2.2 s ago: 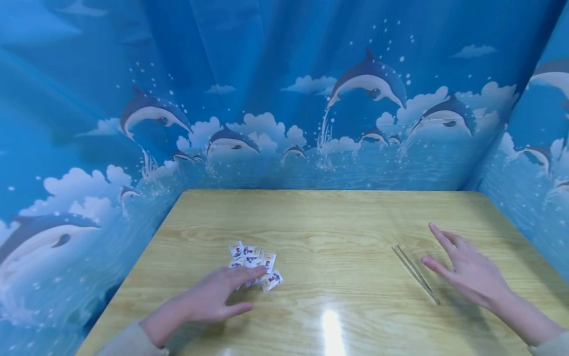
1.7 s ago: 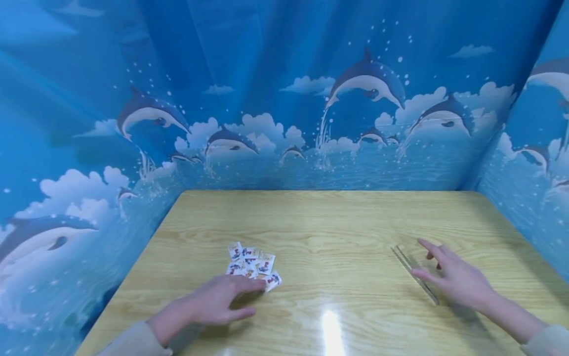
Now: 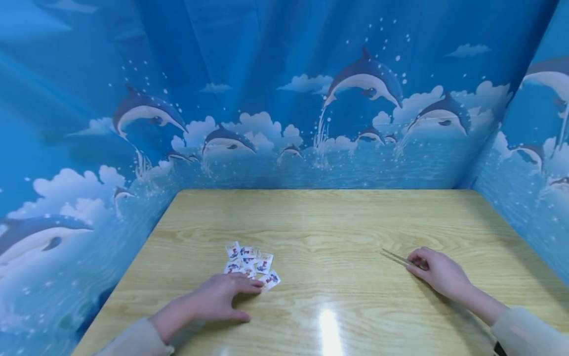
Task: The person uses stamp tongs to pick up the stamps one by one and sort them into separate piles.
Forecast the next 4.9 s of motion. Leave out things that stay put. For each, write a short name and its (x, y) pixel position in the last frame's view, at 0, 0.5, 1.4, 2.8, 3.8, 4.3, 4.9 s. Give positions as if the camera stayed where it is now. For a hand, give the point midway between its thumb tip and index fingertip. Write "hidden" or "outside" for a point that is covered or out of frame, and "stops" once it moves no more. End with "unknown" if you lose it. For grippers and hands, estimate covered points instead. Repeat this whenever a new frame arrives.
metal stamp tongs: (405, 262) (404, 258) (380, 238) (304, 260) (296, 269) (299, 279) (296, 273)
right hand: (407, 266) (407, 264) (383, 245) (300, 264) (295, 273) (299, 282) (295, 278)

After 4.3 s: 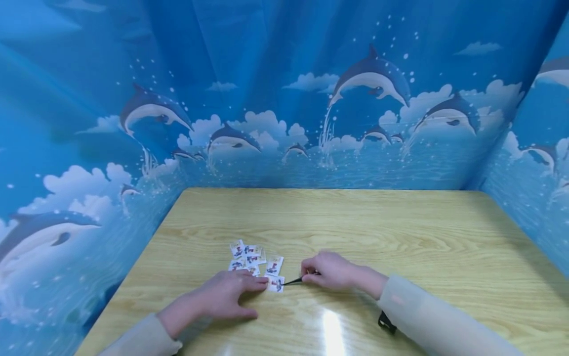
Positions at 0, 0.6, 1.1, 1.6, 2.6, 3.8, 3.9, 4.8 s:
metal stamp tongs: (303, 279) (300, 273) (302, 274) (301, 281) (295, 272) stops
white illustrated postage stamp: (276, 283) (276, 287) (275, 286) (273, 288) (270, 292) stops
right hand: (303, 282) (299, 278) (302, 277) (301, 284) (296, 275) stops

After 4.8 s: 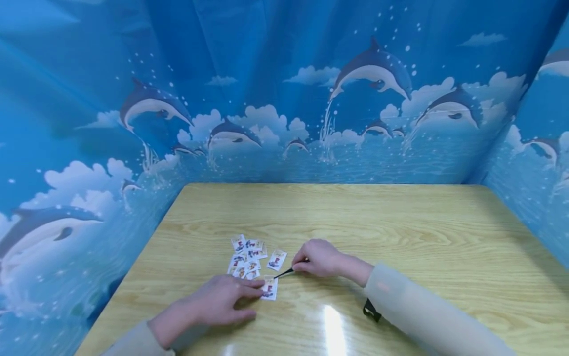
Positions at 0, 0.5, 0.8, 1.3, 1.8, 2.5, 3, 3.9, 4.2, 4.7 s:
metal stamp tongs: (293, 269) (314, 253) (334, 239) (353, 222) (353, 218) (347, 206) (343, 203) (341, 202) (330, 219) (309, 242)
white illustrated postage stamp: (269, 289) (289, 271) (307, 254) (327, 232) (331, 227) (328, 216) (325, 213) stops
left hand: (261, 303) (268, 278) (271, 272) stops
right hand: (292, 270) (314, 255) (336, 242) (353, 223) (353, 219) (346, 206) (342, 203) (341, 203) (330, 220) (308, 245)

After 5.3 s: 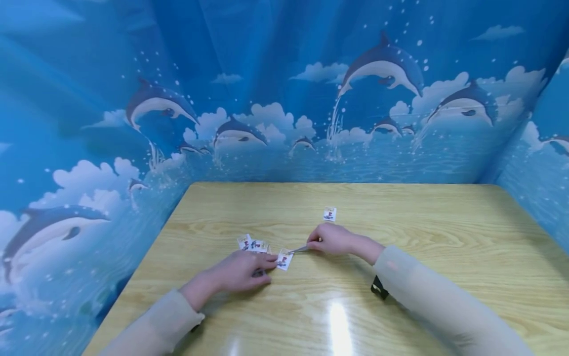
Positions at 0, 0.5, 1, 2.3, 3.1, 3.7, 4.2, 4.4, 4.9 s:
metal stamp tongs: (308, 246) (306, 245) (305, 245) (307, 252) (336, 235) (364, 222) (364, 215) stops
white illustrated postage stamp: (284, 259) (284, 259) (284, 259) (284, 257) (312, 238) (339, 224) (341, 216) stops
left hand: (274, 272) (274, 274) (275, 273) (275, 273) (259, 263) stops
right hand: (307, 249) (307, 248) (304, 247) (306, 253) (336, 236) (364, 223) (364, 217) stops

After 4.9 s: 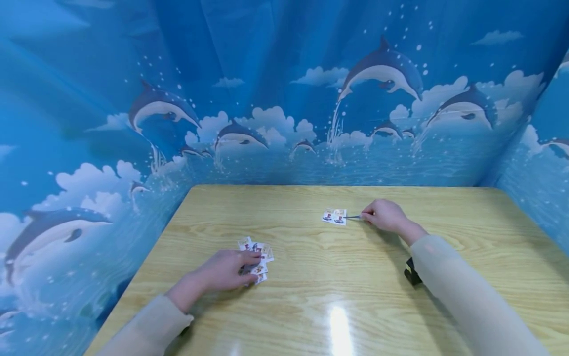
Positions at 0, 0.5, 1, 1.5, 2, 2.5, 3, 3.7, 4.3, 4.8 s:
metal stamp tongs: (362, 217) (359, 213) (362, 210) (330, 228) (301, 245) (289, 250) (285, 250) (285, 245) (312, 241) (324, 254)
white illustrated postage stamp: (260, 247) (260, 247) (260, 247) (260, 247) (260, 247) (260, 247) (259, 247) (262, 244) (284, 245) (299, 260)
right hand: (362, 220) (362, 218) (361, 211) (329, 230) (300, 248) (287, 254) (283, 254) (284, 249) (314, 245) (327, 256)

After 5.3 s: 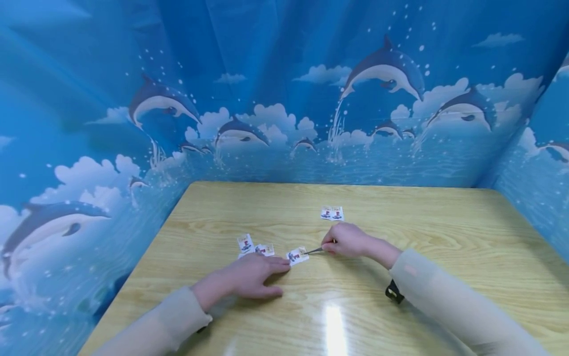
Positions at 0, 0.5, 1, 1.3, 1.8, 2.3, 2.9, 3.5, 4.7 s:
metal stamp tongs: (322, 249) (320, 244) (319, 242) (318, 240) (317, 243) (318, 245) (319, 240) (344, 230) (370, 213)
white illustrated postage stamp: (297, 256) (298, 255) (298, 254) (297, 253) (297, 252) (296, 251) (298, 247) (321, 233) (349, 216)
left hand: (287, 279) (291, 279) (286, 272) (287, 273) (288, 273) (288, 273) (279, 263) (259, 264) (258, 268)
right hand: (325, 252) (324, 248) (323, 246) (321, 244) (318, 247) (319, 249) (318, 242) (344, 231) (370, 214)

